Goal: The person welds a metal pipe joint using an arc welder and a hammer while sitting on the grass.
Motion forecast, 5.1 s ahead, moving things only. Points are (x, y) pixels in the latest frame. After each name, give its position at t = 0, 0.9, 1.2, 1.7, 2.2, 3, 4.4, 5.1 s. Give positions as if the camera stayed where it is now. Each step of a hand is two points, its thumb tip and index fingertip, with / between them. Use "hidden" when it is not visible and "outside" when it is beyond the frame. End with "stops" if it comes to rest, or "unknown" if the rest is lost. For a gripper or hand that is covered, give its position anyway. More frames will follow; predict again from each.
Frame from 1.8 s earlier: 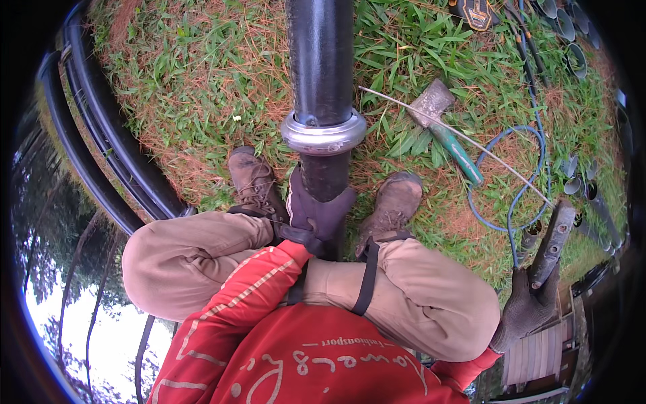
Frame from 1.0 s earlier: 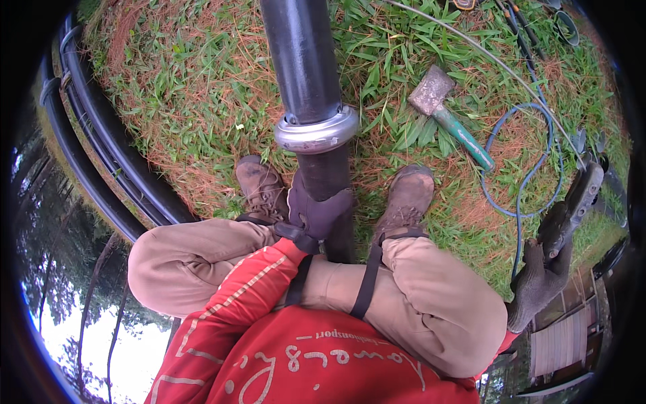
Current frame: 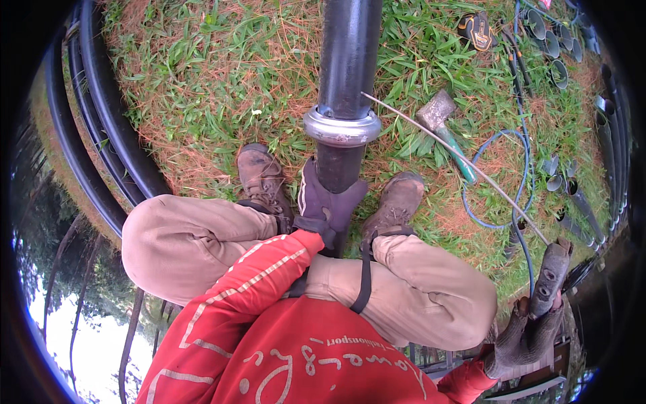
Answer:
welding electrode holder with rod: (550, 278) (464, 318) (438, 310) (427, 326) (433, 312) (441, 319) (464, 286) (435, 301)
black metal pipe with silver ring: (344, 101) (345, 139) (329, 300) stops
left hand: (364, 184)/(330, 164) (369, 197)/(338, 177) (408, 287)/(410, 245) (415, 316)/(436, 278) (414, 320)/(438, 286) (426, 309)/(439, 284) (434, 344)/(470, 311) (431, 340)/(458, 305)
right hand: (530, 301)/(557, 291) (475, 338)/(471, 346) (462, 333)/(442, 327) (457, 346)/(429, 348) (453, 336)/(440, 330) (454, 340)/(449, 337) (478, 308)/(474, 304) (466, 316)/(457, 313)

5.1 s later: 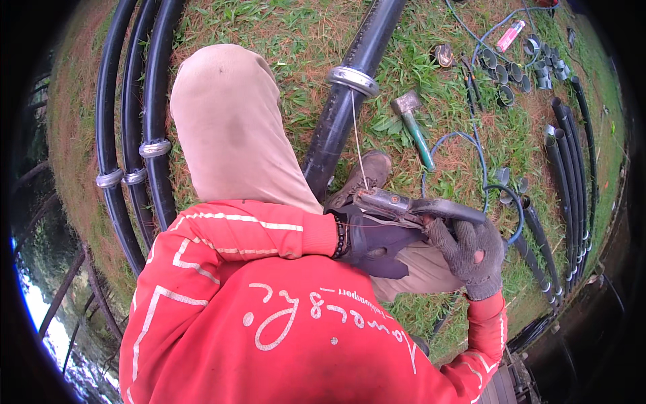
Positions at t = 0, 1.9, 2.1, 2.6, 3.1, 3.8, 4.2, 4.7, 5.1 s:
welding electrode holder with rod: (414, 209) (445, 189) (445, 189) (446, 188) (444, 189) (444, 186) (442, 185) (438, 199) (436, 196)
left hand: (413, 270)/(435, 228) (412, 268)/(452, 202) (415, 270)/(451, 203) (418, 269)/(454, 201) (414, 265)/(451, 202) (419, 267)/(449, 198) (419, 265)/(445, 199) (414, 270)/(446, 218) (415, 267)/(445, 220)
right hand: (446, 233)/(439, 210) (458, 227)/(460, 200) (456, 226)/(459, 200) (459, 225)/(462, 197) (456, 228)/(458, 199) (457, 222)/(458, 196) (457, 222)/(458, 197) (458, 229)/(453, 206) (455, 227)/(453, 203)

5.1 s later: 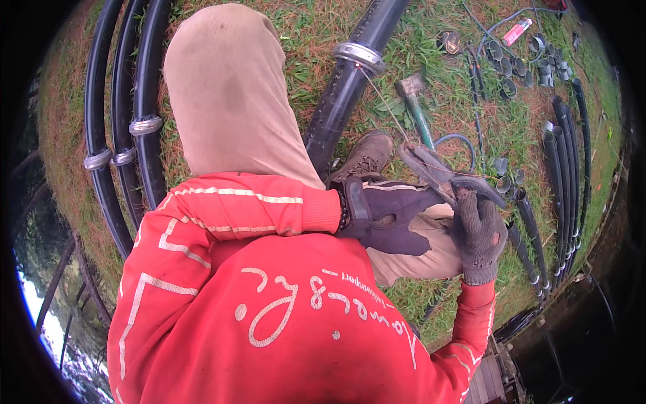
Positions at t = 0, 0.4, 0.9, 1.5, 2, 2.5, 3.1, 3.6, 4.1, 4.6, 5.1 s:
welding electrode holder with rod: (444, 179) (445, 175) (481, 159) (450, 177) (450, 171) (452, 170) (447, 182) (449, 172) stops
left hand: (425, 251)/(455, 203) (423, 248)/(457, 192) (424, 253)/(449, 191) (424, 247)/(453, 192) (427, 246)/(456, 187) (425, 242)/(453, 187) (423, 250)/(450, 195) (430, 248)/(460, 198) (429, 247)/(462, 194) (429, 243)/(457, 185) (430, 252)/(464, 198)
right hand: (461, 212)/(462, 187) (463, 209)/(463, 183) (477, 200)/(489, 168) (467, 209)/(467, 185) (466, 203)/(468, 176) (466, 205)/(467, 177) (465, 207)/(464, 182) (466, 204)/(467, 177) stops

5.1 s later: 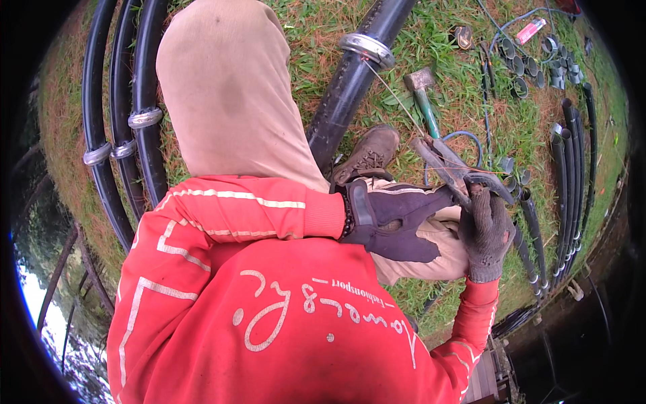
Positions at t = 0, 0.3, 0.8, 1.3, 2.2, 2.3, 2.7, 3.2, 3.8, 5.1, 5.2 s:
welding electrode holder with rod: (457, 174) (457, 170) (452, 172) (447, 164) (453, 180) (451, 179) (453, 177) (456, 174) (453, 177) (454, 172) (451, 181)
left hand: (434, 261)/(471, 206) (431, 258)/(471, 195) (433, 263)/(468, 190) (420, 250)/(447, 200) (427, 258)/(456, 197) (431, 260)/(463, 196) (425, 256)/(450, 194) (435, 259)/(468, 192) (432, 264)/(470, 198) (426, 260)/(469, 195) (418, 260)/(470, 199)
right hand: (471, 208)/(474, 180) (472, 206)/(473, 178) (470, 203)/(475, 178) (458, 202)/(456, 177) (464, 218)/(466, 189) (468, 216)/(470, 190) (470, 213)/(472, 187) (469, 207)/(475, 181) stops

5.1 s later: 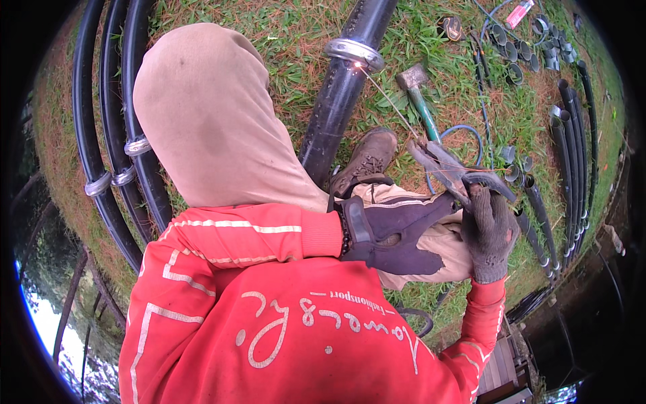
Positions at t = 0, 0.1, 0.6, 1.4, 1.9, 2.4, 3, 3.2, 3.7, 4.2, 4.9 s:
welding electrode holder with rod: (454, 175) (452, 185) (456, 177) (456, 184) (458, 173) (459, 172) (453, 178) (454, 174) (457, 172) (457, 170) (554, 255)
right hand: (473, 208)/(474, 183) (472, 209)/(472, 187) (474, 208)/(474, 182) (473, 211)/(475, 184) (475, 210)/(476, 179) (474, 206)/(476, 177) (472, 210)/(469, 185) (472, 208)/(471, 183) (473, 208)/(474, 178) (472, 203)/(472, 176) (519, 239)/(545, 232)

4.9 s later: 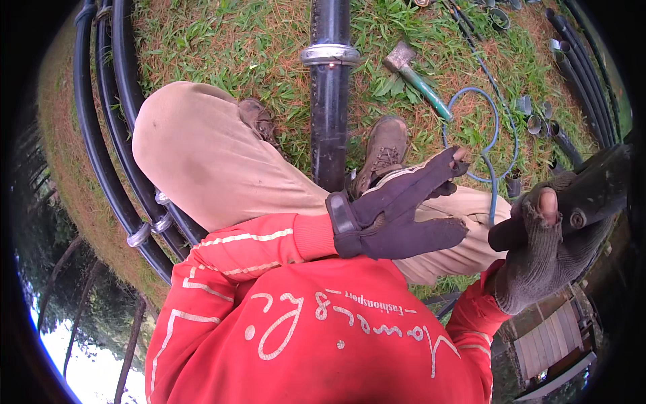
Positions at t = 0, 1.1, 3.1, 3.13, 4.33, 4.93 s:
welding electrode holder with rod: (580, 202) (417, 205) (426, 195) (426, 195) (416, 195) (424, 195)
left hand: (456, 237)/(460, 145) (416, 237)/(410, 222) (432, 227)/(426, 218) (432, 226)/(426, 218) (428, 225)/(418, 219) (433, 229)/(427, 212)
right hand: (534, 194)/(565, 177) (395, 230)/(413, 198) (413, 212)/(424, 180) (411, 212)/(422, 180) (394, 226)/(410, 190) (399, 224)/(420, 187)

